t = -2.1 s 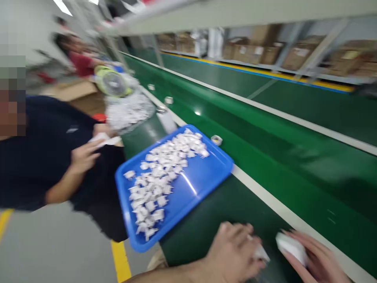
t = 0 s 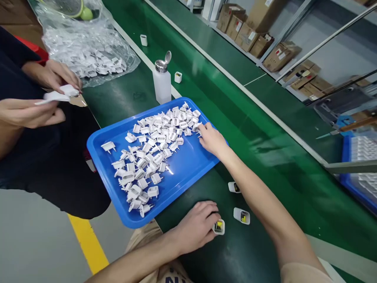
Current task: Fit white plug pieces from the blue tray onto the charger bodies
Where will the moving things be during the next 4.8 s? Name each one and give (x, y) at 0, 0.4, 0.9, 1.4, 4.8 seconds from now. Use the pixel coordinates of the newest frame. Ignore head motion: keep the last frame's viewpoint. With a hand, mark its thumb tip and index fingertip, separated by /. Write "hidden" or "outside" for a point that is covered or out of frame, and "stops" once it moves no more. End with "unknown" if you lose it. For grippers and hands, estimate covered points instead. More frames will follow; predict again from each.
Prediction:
white charger body: (219, 226) (212, 212) (212, 215) (212, 216) hidden
white two-pin plug piece: (198, 128) (229, 188) (216, 216) (217, 219) hidden
left hand: (215, 228)/(221, 219) (207, 211)/(213, 204) (211, 212)/(215, 205) (213, 213)/(215, 205) (239, 236)/(243, 226)
right hand: (202, 136)/(198, 129) (226, 187)/(222, 176) (219, 212)/(216, 207) (218, 211)/(215, 208) (239, 231)/(228, 223)

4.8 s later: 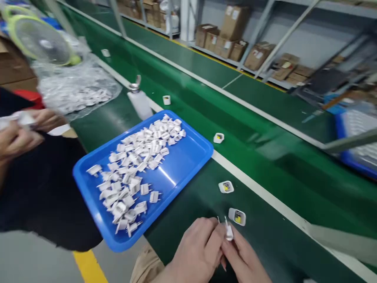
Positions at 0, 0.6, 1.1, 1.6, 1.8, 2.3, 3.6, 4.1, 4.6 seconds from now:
white charger body: (226, 187) (226, 187) (226, 187) (226, 187) (226, 187) (226, 187) (218, 236) (218, 233) (213, 235)
white charger body: (219, 138) (219, 138) (219, 138) (219, 138) (219, 138) (219, 138) (226, 187) (227, 200) (227, 200)
white charger body: (167, 100) (167, 100) (167, 100) (167, 100) (167, 100) (167, 100) (167, 100) (222, 139) (215, 178)
white two-pin plug piece: (228, 230) (259, 228) (241, 230) (241, 236) (241, 233) (239, 224) hidden hidden hidden
left hand: (220, 238)/(225, 226) (238, 223)/(245, 214) (241, 222)/(239, 218) (243, 218)/(238, 220) (247, 219)/(238, 220) (243, 223)/(234, 219) (219, 244)/(213, 230) (224, 242)/(210, 225) (222, 248)/(209, 224)
right hand: (222, 232)/(213, 226) (268, 224)/(264, 219) (249, 219)/(247, 217) (244, 219)/(245, 219) (246, 218)/(245, 220) (246, 219)/(244, 224) (215, 189)/(218, 179) (212, 143)/(215, 139) (211, 199)/(208, 187)

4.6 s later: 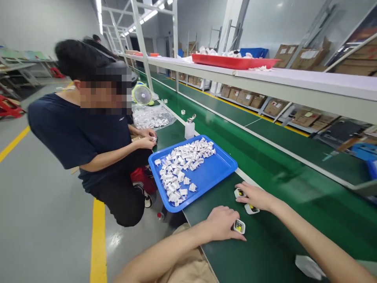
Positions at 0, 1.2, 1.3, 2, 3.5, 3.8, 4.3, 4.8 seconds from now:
white charger body: (239, 227) (234, 233) (233, 233) (234, 233) (278, 251) stops
white charger body: (240, 193) (242, 194) (242, 194) (242, 194) (240, 198) (231, 214) (232, 219) (233, 223)
white two-pin plug piece: hidden (251, 238) (246, 241) (241, 245) (286, 254) stops
white two-pin plug piece: hidden (203, 166) (203, 166) (203, 166) (203, 166) (203, 164) (238, 209) (235, 221)
left hand: (246, 246)/(235, 224) (231, 222)/(230, 217) (231, 221)/(229, 218) (234, 217)/(234, 213) (235, 199)/(242, 195) (227, 215)/(230, 205) (234, 220)/(231, 213) (235, 220)/(232, 214)
right hand: (238, 199)/(236, 192) (241, 212)/(245, 207) (239, 215)/(240, 210) (239, 217)/(239, 215) (257, 195)/(258, 183) (200, 167)/(201, 162) (239, 208)/(244, 202) (236, 218)/(235, 215)

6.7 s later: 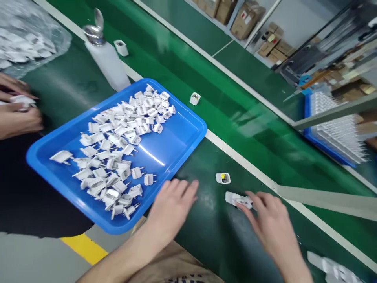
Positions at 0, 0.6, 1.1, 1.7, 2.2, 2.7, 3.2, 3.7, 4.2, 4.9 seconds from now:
white charger body: (282, 230) (282, 230) (282, 230) (282, 230) (282, 230) (282, 230) (262, 206) (282, 228) stops
white charger body: (223, 178) (223, 178) (227, 178) (209, 194) (205, 192) (204, 192) (207, 198) (229, 203) (240, 205) (268, 222)
white two-pin plug piece: (291, 234) (291, 234) (291, 234) (291, 234) (291, 234) (291, 234) (267, 208) (289, 233) stops
white two-pin plug piece: (149, 179) (151, 175) (248, 182) (227, 191) (208, 191) (206, 192) (210, 198) (230, 205) (241, 206) (269, 224)
left hand: (192, 192)/(195, 179) (160, 178)/(158, 171) (226, 183)/(232, 171) (211, 196)/(215, 176) (207, 193)/(212, 180) (205, 192)/(212, 180) (209, 197)/(217, 190) (238, 207)/(251, 196) (254, 209)/(260, 202) (278, 251)/(301, 224)
right hand: (244, 203)/(246, 193) (220, 201)/(216, 192) (253, 180)/(250, 180) (230, 191)/(227, 186) (210, 192)/(208, 190) (211, 191)/(207, 194) (258, 198)/(262, 185) (249, 202)/(249, 205) (234, 228)/(251, 221) (304, 252)/(303, 248)

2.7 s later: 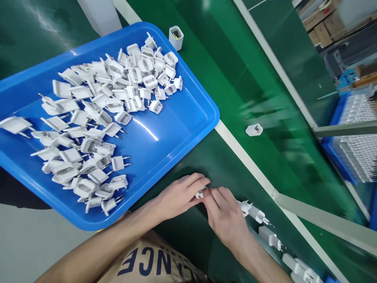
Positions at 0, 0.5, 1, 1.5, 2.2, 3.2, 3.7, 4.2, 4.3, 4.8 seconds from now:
white charger body: (267, 235) (255, 212) (267, 232) (267, 232) (267, 232) hidden hidden hidden hidden hidden
white charger body: (199, 193) (201, 199) (223, 207) (235, 209) (258, 228) hidden hidden hidden hidden hidden
white charger body: (254, 130) (254, 130) (254, 130) (254, 130) (254, 130) (254, 130) (250, 190) (248, 235) (233, 210) (224, 196)
white two-pin plug piece: (275, 241) (260, 216) (273, 239) (273, 239) (273, 239) hidden hidden hidden hidden hidden
white two-pin plug piece: (201, 193) (204, 200) (224, 208) (235, 210) (258, 230) hidden hidden hidden hidden hidden
white two-pin plug piece: hidden hidden hidden hidden hidden hidden hidden (113, 173) (128, 179) (201, 209)
left hand: (200, 193)/(210, 183) (204, 200)/(214, 194) (232, 212)/(249, 204) (247, 215)/(255, 210) (259, 254)/(290, 236) (308, 167)/(319, 150) (252, 166)/(254, 162) (176, 165)/(177, 151) (132, 140)/(133, 131) (203, 213)/(202, 204)
right hand: (208, 196)/(202, 198) (264, 220)/(273, 206) (245, 209)/(244, 211) (222, 229)/(241, 227) (286, 263)/(284, 257) outside unknown

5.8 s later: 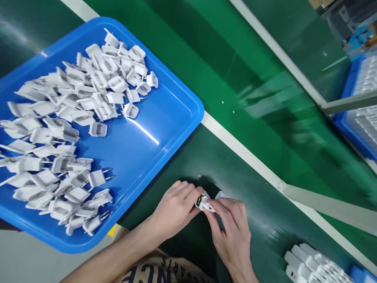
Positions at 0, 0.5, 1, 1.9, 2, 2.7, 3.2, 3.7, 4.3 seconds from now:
white charger body: (221, 196) (221, 196) (221, 196) (221, 196) (221, 196) (221, 196) (236, 211) (231, 208) (234, 211)
white two-pin plug piece: (206, 204) (204, 204) (202, 200) stops
white two-pin plug piece: (98, 178) (98, 178) (98, 178) (124, 209) (180, 234) (275, 239) (258, 225) (248, 216) (247, 215)
left hand: (205, 201)/(204, 193) (206, 199)/(202, 194) (205, 204)/(203, 195) (127, 224)/(125, 207) (180, 239)/(179, 230) (258, 241)/(268, 226) (241, 208)/(238, 208) (238, 207)/(248, 207) (241, 207)/(241, 207)
right hand: (211, 205)/(206, 202) (208, 204)/(204, 201) (208, 208)/(199, 207) outside/(246, 252) outside/(257, 258) (265, 237)/(269, 224) (254, 222)/(259, 223) (249, 216)/(247, 213) (246, 214)/(244, 212)

